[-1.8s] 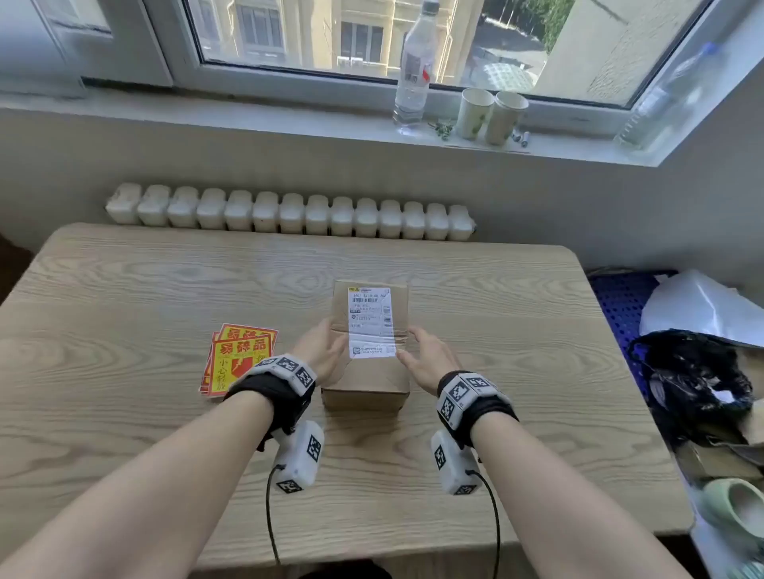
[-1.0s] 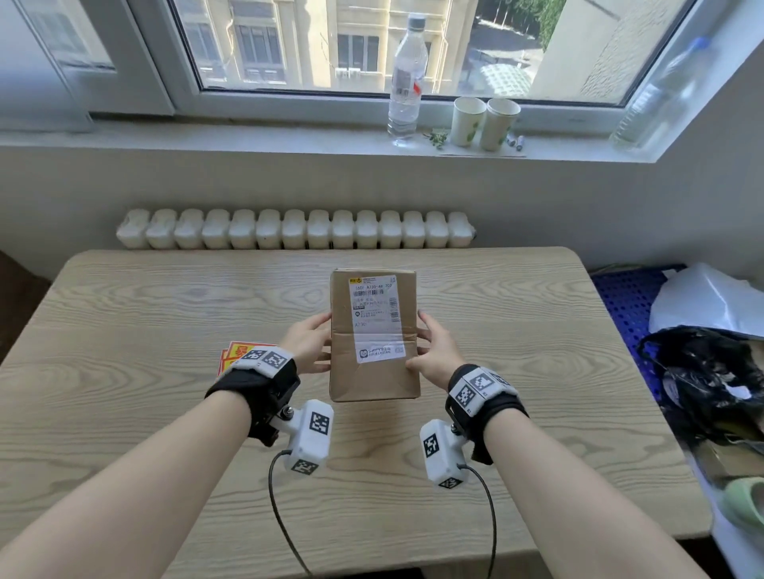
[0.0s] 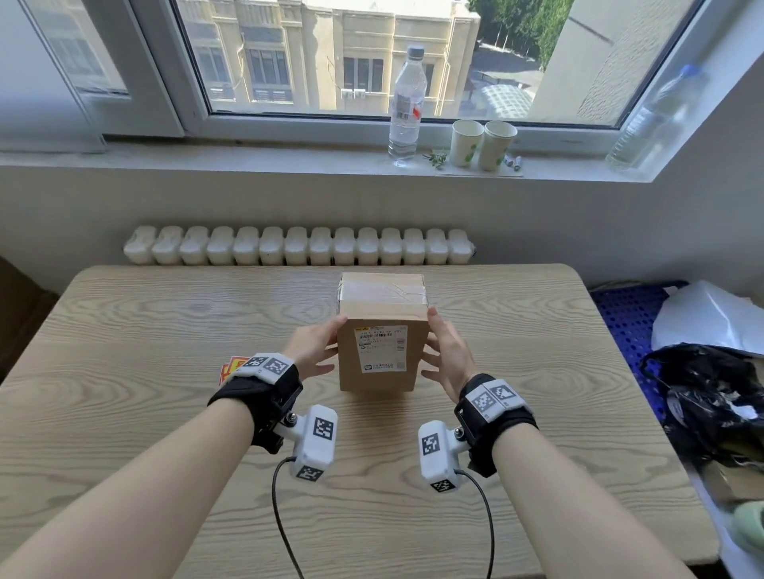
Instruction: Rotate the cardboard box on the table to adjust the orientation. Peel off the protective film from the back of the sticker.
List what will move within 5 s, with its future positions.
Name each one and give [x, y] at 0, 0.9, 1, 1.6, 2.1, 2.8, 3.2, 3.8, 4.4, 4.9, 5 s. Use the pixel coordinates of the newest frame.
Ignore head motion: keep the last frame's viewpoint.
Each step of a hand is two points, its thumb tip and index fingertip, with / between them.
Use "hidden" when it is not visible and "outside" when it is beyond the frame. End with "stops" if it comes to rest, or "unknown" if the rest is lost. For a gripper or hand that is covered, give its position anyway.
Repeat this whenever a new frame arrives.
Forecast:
red and yellow fragile sticker: [233, 370] [233, 370] [233, 370] [233, 370] [233, 370] [238, 391] [237, 381] [209, 349] [214, 346] [223, 345] [227, 345]
left hand: [347, 317]/[349, 331] [334, 338]/[325, 331] [307, 340]/[308, 326] [178, 372]/[192, 349] [176, 424]/[199, 405] [193, 432]/[210, 421] [209, 420]/[220, 416] [213, 330]/[211, 343] [209, 329]/[216, 330] [182, 345]/[176, 347] [174, 349]/[167, 351]
right hand: [427, 306]/[419, 323] [414, 323]/[431, 303] [407, 317]/[421, 293] [254, 345]/[259, 315] [224, 422]/[234, 392] [244, 421]/[242, 408] [245, 399]/[246, 397] [217, 338]/[212, 328] [224, 324]/[224, 326] [253, 335]/[245, 340] [260, 336]/[251, 341]

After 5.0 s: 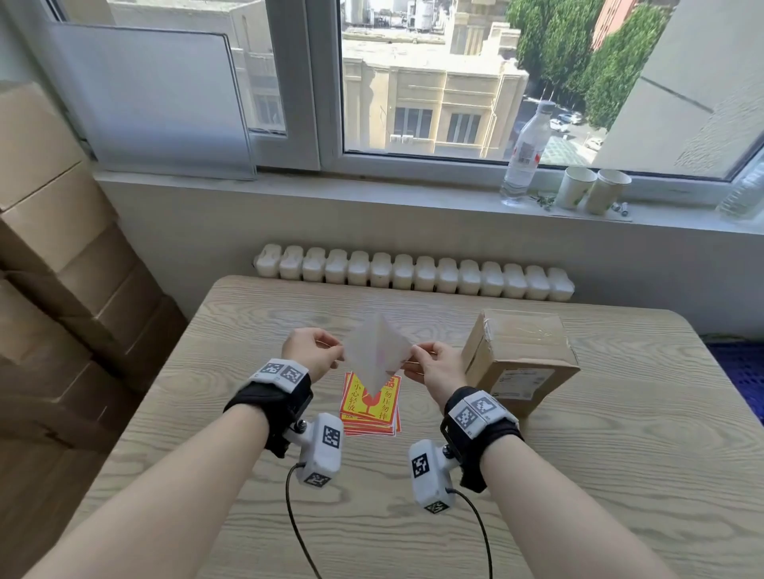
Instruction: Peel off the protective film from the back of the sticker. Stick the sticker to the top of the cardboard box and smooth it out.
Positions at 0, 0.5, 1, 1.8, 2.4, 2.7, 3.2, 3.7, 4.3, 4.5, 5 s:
red and yellow fragile sticker: [392, 352] [395, 356] [422, 363] [423, 379] [427, 324] [425, 298] [461, 283] [526, 299] [528, 325] [528, 329] [530, 333]
white sticker backing film: [361, 352] [335, 354] [333, 371] [367, 410] [392, 399] stops
left hand: [340, 351]/[341, 352] [300, 362]/[302, 362] [297, 373]/[298, 371] [340, 394]/[340, 392] [410, 315]/[407, 332] [398, 294]/[402, 302] [431, 283]/[431, 284] [502, 309]/[491, 303] [515, 338]/[494, 327] [512, 342]/[494, 332] [510, 339]/[501, 336]
right hand: [413, 348]/[410, 351] [428, 350]/[423, 354] [433, 344]/[427, 351] [426, 363]/[421, 366] [413, 332]/[404, 329] [423, 314]/[419, 308] [491, 296]/[492, 297] [559, 300]/[563, 308] [555, 326]/[554, 333] [555, 326]/[554, 334] [557, 332]/[558, 339]

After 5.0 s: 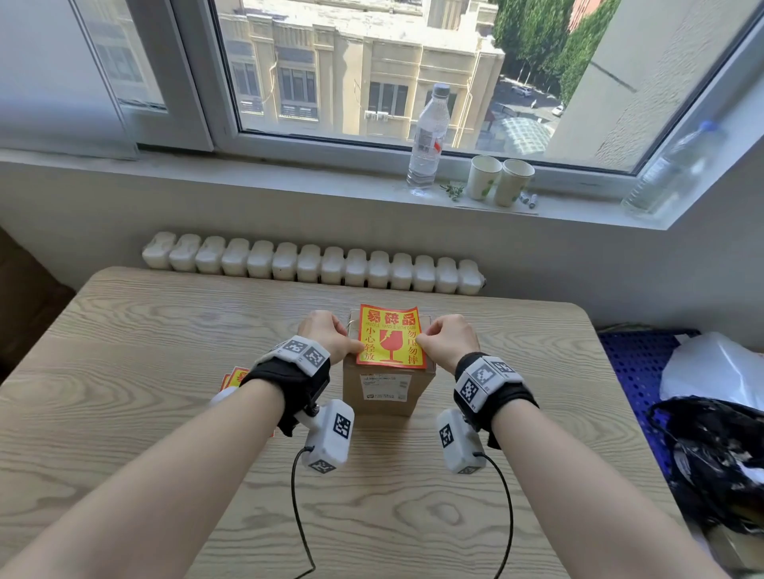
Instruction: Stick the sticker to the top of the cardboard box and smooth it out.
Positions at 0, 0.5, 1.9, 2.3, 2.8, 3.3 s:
left hand: [366, 344]/[349, 343] [370, 347]/[355, 347] [380, 330]/[372, 302] [376, 332]/[371, 300] [383, 344]/[378, 309] [367, 344]/[365, 313]
right hand: [419, 335]/[421, 342] [417, 336]/[423, 345] [386, 329]/[388, 302] [387, 334]/[391, 302] [397, 345]/[402, 311] [414, 347]/[417, 318]

